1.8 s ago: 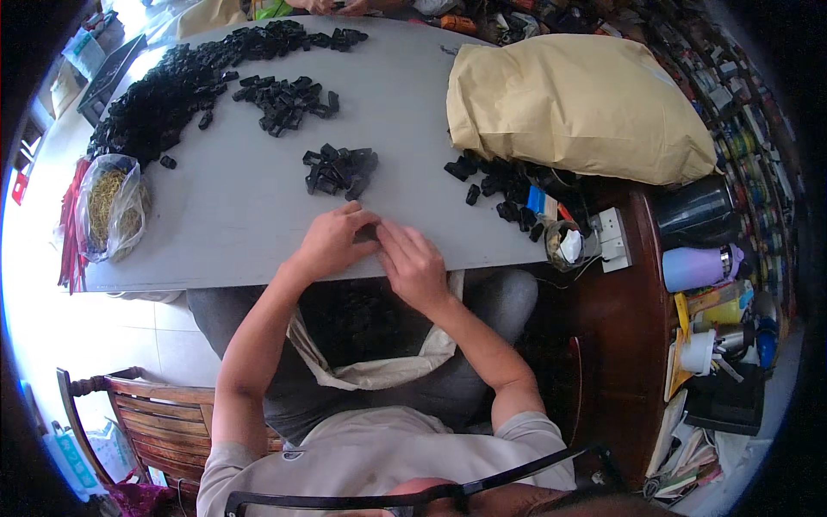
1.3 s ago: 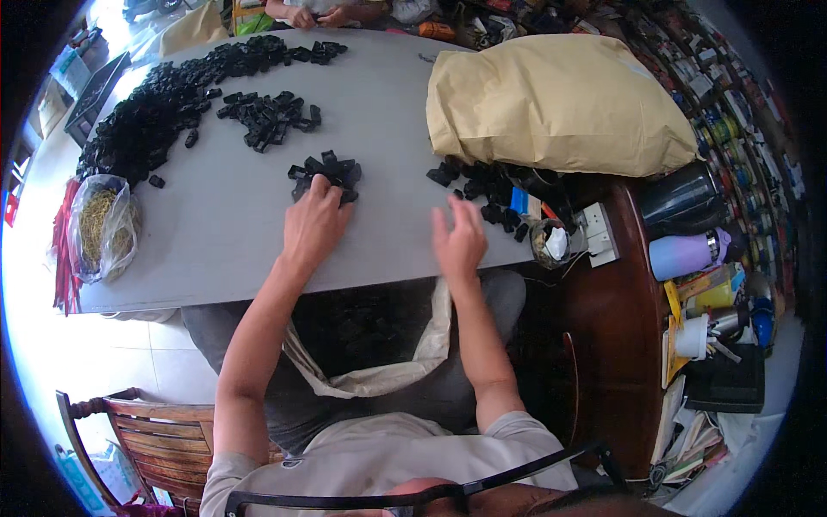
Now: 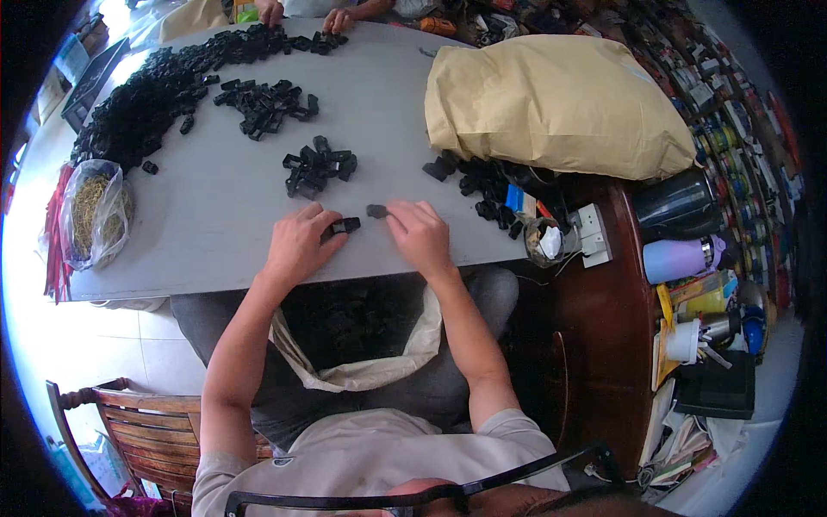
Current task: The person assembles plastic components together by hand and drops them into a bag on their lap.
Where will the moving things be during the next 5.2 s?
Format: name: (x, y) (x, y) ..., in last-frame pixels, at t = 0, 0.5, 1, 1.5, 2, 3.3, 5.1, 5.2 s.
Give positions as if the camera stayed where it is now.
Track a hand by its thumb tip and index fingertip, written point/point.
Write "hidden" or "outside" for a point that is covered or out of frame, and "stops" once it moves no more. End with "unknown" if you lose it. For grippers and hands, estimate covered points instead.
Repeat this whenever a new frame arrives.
black plastic housing: (342, 226) (342, 229) (330, 235) (337, 250) hidden hidden hidden hidden
dark translucent plastic cover: (377, 211) (366, 213) (340, 233) hidden hidden hidden hidden hidden
black plastic housing: hidden hidden hidden hidden (293, 205) (316, 238) hidden hidden
black plastic housing: hidden hidden hidden hidden hidden (384, 224) (329, 245) (329, 245)
black plastic housing: hidden hidden hidden (309, 192) (316, 205) (334, 219) stops
left hand: (340, 238)/(334, 218) (339, 241)/(335, 221) (336, 244)/(335, 225) (299, 203)/(301, 178) (295, 209)/(294, 195) (322, 247)/(320, 227) (328, 257)/(327, 235) (329, 257)/(329, 235)
right hand: (388, 220)/(390, 207) (370, 222)/(366, 204) (353, 245)/(344, 229) (344, 261)/(343, 247) (369, 251)/(370, 244) (406, 210)/(408, 193) (470, 217)/(475, 205) (479, 215)/(485, 204)

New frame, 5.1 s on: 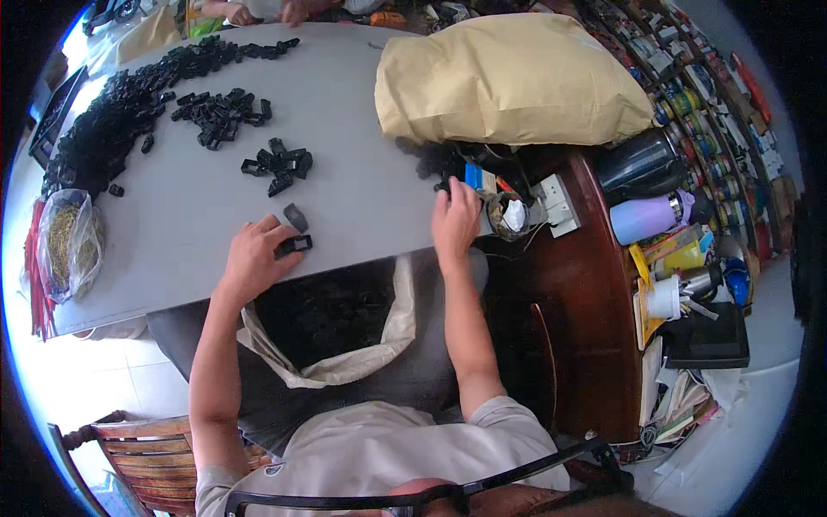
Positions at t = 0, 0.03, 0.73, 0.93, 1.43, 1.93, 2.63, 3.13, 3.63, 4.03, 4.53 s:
dark translucent plastic cover: (443, 187) (444, 189) (355, 220) (311, 248) hidden hidden hidden hidden hidden hidden hidden
black plastic housing: (296, 217) (296, 217) (296, 217) (296, 217) (296, 217) (293, 218) (299, 226) (304, 226) (294, 237) (286, 237) hidden
dark translucent plastic cover: hidden hidden (442, 190) (442, 190) (442, 190) (442, 190) (412, 201) (358, 217) (307, 232) hidden hidden
left hand: (294, 256)/(291, 235) (295, 256)/(292, 234) (295, 261)/(293, 238) (304, 264)/(302, 243) (302, 269)/(301, 247) (292, 255)/(297, 231) (300, 237)/(294, 222) (302, 244)/(307, 231) (302, 249)/(297, 228) (296, 249)/(295, 226) (279, 204)/(280, 180)
right hand: (429, 200)/(434, 189) (438, 197)/(443, 186) (359, 235)/(361, 219) (320, 257)/(315, 242) (316, 268)/(305, 249) (342, 266)/(341, 248) (406, 208)/(416, 198) (358, 225)/(360, 210) (318, 238)/(312, 223) (310, 251)/(300, 235) (384, 198)/(387, 186)

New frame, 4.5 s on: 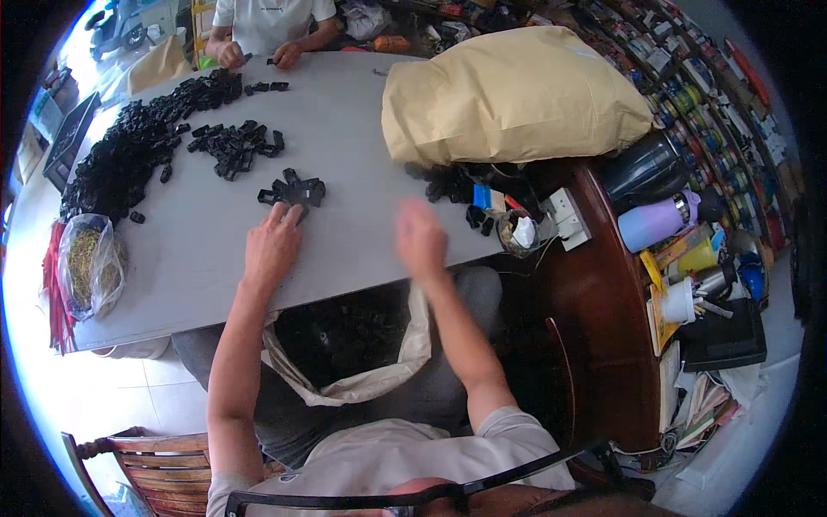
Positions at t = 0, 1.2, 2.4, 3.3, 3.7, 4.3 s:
black plastic housing: (296, 212) (314, 257) (311, 262) (342, 282) (342, 282) hidden
dark translucent plastic cover: hidden (390, 234) (323, 260) hidden hidden hidden
dark translucent plastic cover: hidden (369, 228) (369, 228) (364, 221) (319, 255) hidden
left hand: (296, 232)/(295, 209) (312, 270)/(312, 248) (317, 272)/(316, 252) (312, 262)/(311, 241) (310, 268)/(310, 248) (302, 225)/(299, 198)
right hand: (396, 223)/(399, 211) (395, 234)/(398, 230) (334, 292)/(326, 260) (364, 225)/(371, 221) (328, 259)/(323, 245) (321, 279)/(318, 265)

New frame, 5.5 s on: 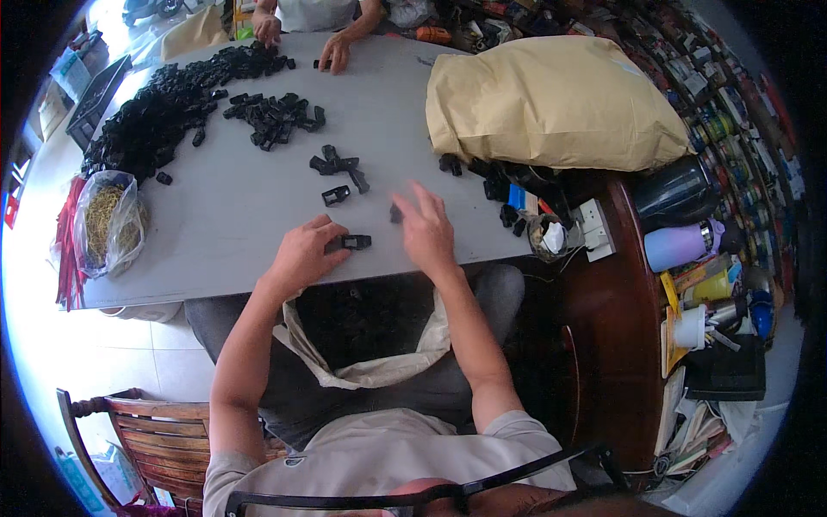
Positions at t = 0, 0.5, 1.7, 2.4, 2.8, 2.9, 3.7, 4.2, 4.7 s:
dark translucent plastic cover: (397, 212) (357, 240) hidden hidden hidden hidden hidden hidden hidden
black plastic housing: (336, 195) (336, 195) (338, 207) (331, 211) (334, 211) (333, 211) (336, 213) stops
dark translucent plastic cover: hidden hidden hidden (429, 208) (389, 233) stops
left hand: (345, 254)/(343, 235) (349, 253)/(345, 237) (333, 221)/(330, 202) (331, 223)/(327, 204) (330, 225)/(327, 205) (331, 225)/(328, 206) (335, 225)/(331, 206) stops
right hand: (403, 217)/(400, 200) (365, 250)/(359, 234) (475, 178)/(505, 163) (434, 207)/(455, 183) (456, 218)/(487, 206) (442, 214)/(473, 199) (429, 188)/(448, 167) (415, 175)/(439, 159) (394, 191)/(400, 175)

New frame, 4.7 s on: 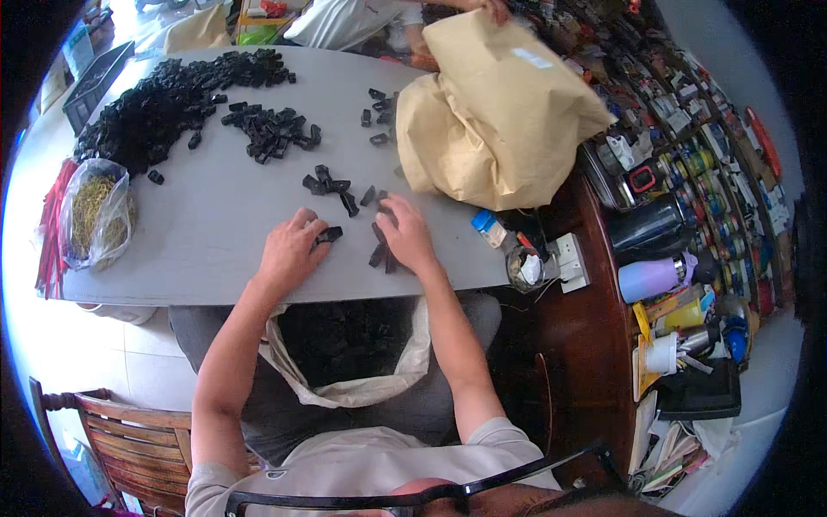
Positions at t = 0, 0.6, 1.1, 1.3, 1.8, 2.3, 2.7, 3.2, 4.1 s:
black plastic housing: (327, 235) (337, 260) (339, 270) (339, 272) (341, 273) (347, 278) (332, 278) hidden hidden
dark translucent plastic cover: hidden (390, 258) (387, 260) (385, 259) (391, 271) (367, 281) (343, 278) hidden hidden
black plastic housing: hidden hidden hidden hidden hidden hidden hidden (323, 186) (336, 257)
left hand: (324, 248)/(322, 229) (332, 273)/(332, 253) (329, 284)/(331, 263) (330, 285)/(332, 266) (332, 288)/(333, 269) (336, 290)/(338, 271) (336, 291)/(337, 274) (319, 213)/(320, 185) (332, 270)/(332, 250)
right hand: (379, 216)/(386, 201) (386, 269)/(392, 256) (389, 272)/(397, 255) (384, 272)/(392, 254) (395, 282)/(401, 260) (365, 287)/(365, 272) (351, 289)/(345, 275) (351, 294)/(354, 278) (377, 265)/(378, 252)

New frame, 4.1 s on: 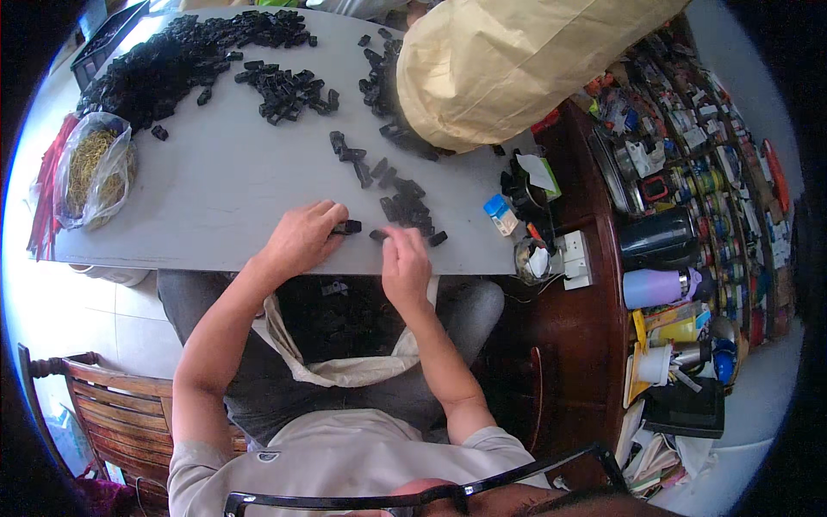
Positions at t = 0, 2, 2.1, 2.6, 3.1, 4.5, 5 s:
dark translucent plastic cover: hidden (373, 226) (372, 234) (375, 247) (395, 247) (379, 247) (381, 249)
black plastic housing: hidden hidden hidden hidden (362, 224) (347, 245) (344, 255)
left hand: (339, 241)/(341, 220) (335, 195)/(345, 169) (342, 198)/(351, 173) (373, 221)/(384, 203) (361, 230)/(359, 217) (334, 253)/(336, 231) (341, 266)/(344, 245)
right hand: (386, 240)/(388, 227) (375, 244)/(380, 230) (375, 250)/(379, 239) (375, 258)/(381, 244) (395, 257)/(403, 242) (376, 257)/(380, 235) (368, 258)/(376, 241)

